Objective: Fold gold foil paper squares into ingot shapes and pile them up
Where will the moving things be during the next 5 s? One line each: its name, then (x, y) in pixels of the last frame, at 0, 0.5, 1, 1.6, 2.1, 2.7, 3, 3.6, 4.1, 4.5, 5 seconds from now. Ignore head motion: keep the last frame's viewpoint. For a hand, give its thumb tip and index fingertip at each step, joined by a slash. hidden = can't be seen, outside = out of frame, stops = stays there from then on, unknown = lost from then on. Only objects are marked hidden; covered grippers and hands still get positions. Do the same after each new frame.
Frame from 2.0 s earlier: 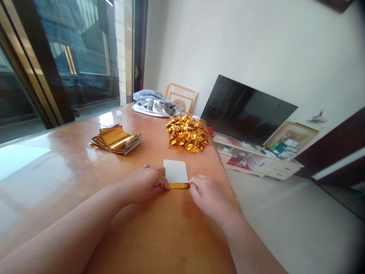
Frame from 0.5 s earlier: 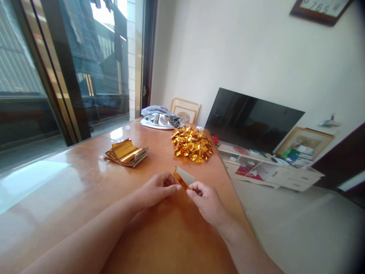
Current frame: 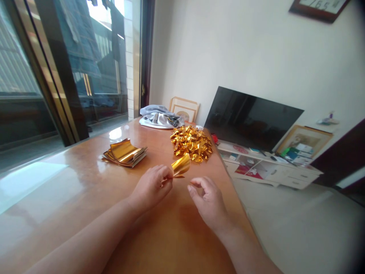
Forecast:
gold foil paper square with white back: (180, 166) (183, 185) (182, 186) (182, 186) (183, 186) (183, 186) (184, 185) (184, 186) (183, 185) stops
left hand: (170, 181)/(170, 183) (172, 200)/(174, 202) (167, 194)/(169, 194) (169, 193)/(168, 194) (170, 194)/(169, 194) (171, 192)/(176, 193) (175, 199)/(177, 202) (175, 205)/(179, 206) (174, 206)/(180, 206) (167, 199)/(173, 205) (157, 194)/(164, 204)
right hand: (192, 188)/(191, 185) (188, 202)/(186, 205) (190, 196)/(189, 199) (189, 199)/(190, 200) (190, 200)/(191, 202) (190, 200)/(192, 202) (189, 199)/(191, 201) (196, 199)/(196, 201) (189, 212)/(185, 205) (194, 214)/(187, 205) (195, 214)/(188, 205)

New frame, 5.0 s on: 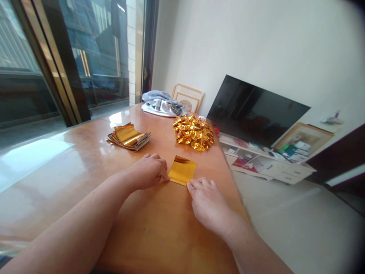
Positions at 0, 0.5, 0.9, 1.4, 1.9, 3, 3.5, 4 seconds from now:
left hand: (160, 176)/(167, 185) (161, 168)/(168, 170) (172, 178)/(172, 173) (171, 177)/(174, 178) (178, 176)/(179, 177) (179, 174)/(177, 178) (166, 166)/(166, 168) (182, 168)/(175, 174)
right hand: (194, 195)/(188, 187) (192, 190)/(189, 192) (190, 186)/(187, 186) (187, 185)/(189, 184) (185, 178)/(183, 179) (189, 177)/(189, 178) (196, 174)/(195, 178) (195, 172)/(193, 174)

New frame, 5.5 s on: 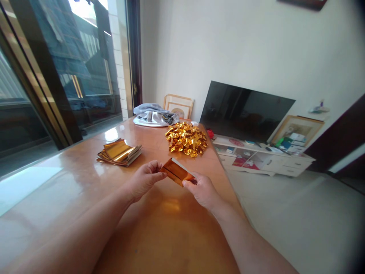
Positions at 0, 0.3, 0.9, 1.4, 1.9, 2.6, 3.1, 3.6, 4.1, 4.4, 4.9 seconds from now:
gold foil paper square with white back: (177, 172) (175, 193) (173, 197) (174, 186) (175, 179) stops
left hand: (169, 176)/(167, 172) (164, 181)/(164, 181) (159, 188)/(163, 193) (162, 191)/(162, 192) (166, 187)/(157, 191) (165, 186)/(159, 189) (165, 187)/(164, 183) (172, 196)/(179, 199) (171, 197)/(176, 201) (171, 197)/(175, 201) (164, 193)/(171, 199)
right hand: (185, 183)/(183, 183) (189, 187)/(186, 187) (191, 199)/(184, 198) (184, 191)/(186, 198) (184, 189)/(189, 196) (184, 188)/(189, 194) (184, 188)/(188, 193) (184, 188)/(188, 192) (188, 191)/(187, 193) (188, 202)/(183, 198) (193, 206)/(186, 199)

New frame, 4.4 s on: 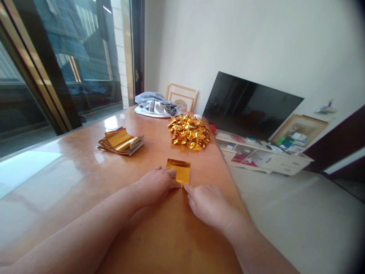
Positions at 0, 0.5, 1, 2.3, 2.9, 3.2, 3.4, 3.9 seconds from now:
gold foil paper square with white back: (179, 173) (179, 173) (177, 173) (180, 172) (175, 184) (176, 191) (174, 190) (173, 194)
left hand: (174, 189)/(178, 193) (167, 184)/(174, 191) (152, 179)/(162, 187) (171, 172)/(170, 173) (169, 176)/(168, 170) (167, 180)/(169, 176) (164, 180)/(168, 175) (163, 178)/(166, 183)
right hand: (190, 195)/(185, 190) (195, 198)/(188, 192) (197, 200)/(188, 190) (187, 178)/(189, 169) (189, 173)/(191, 164) (186, 175)/(185, 178) (186, 179)/(186, 181) (190, 183)/(186, 184)

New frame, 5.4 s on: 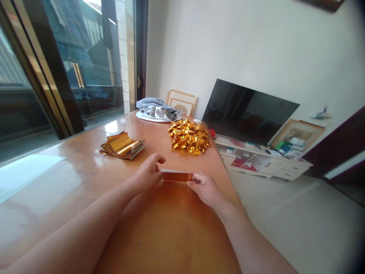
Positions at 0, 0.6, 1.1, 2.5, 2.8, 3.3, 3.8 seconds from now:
gold foil paper square with white back: (177, 176) (178, 189) (178, 182) (181, 173) stops
left hand: (161, 173)/(164, 165) (165, 180)/(169, 181) (165, 181)/(168, 181) (171, 177)/(165, 182) stops
right hand: (188, 183)/(186, 184) (188, 188)/(184, 187) (187, 186)/(186, 185) (187, 183)/(190, 189) stops

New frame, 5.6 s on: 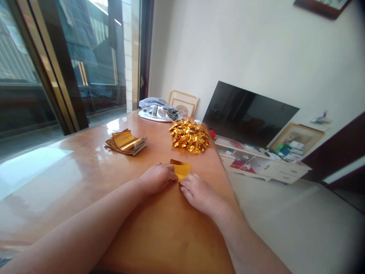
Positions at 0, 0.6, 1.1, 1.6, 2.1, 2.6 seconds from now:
left hand: (173, 180)/(177, 183) (168, 174)/(170, 179) stops

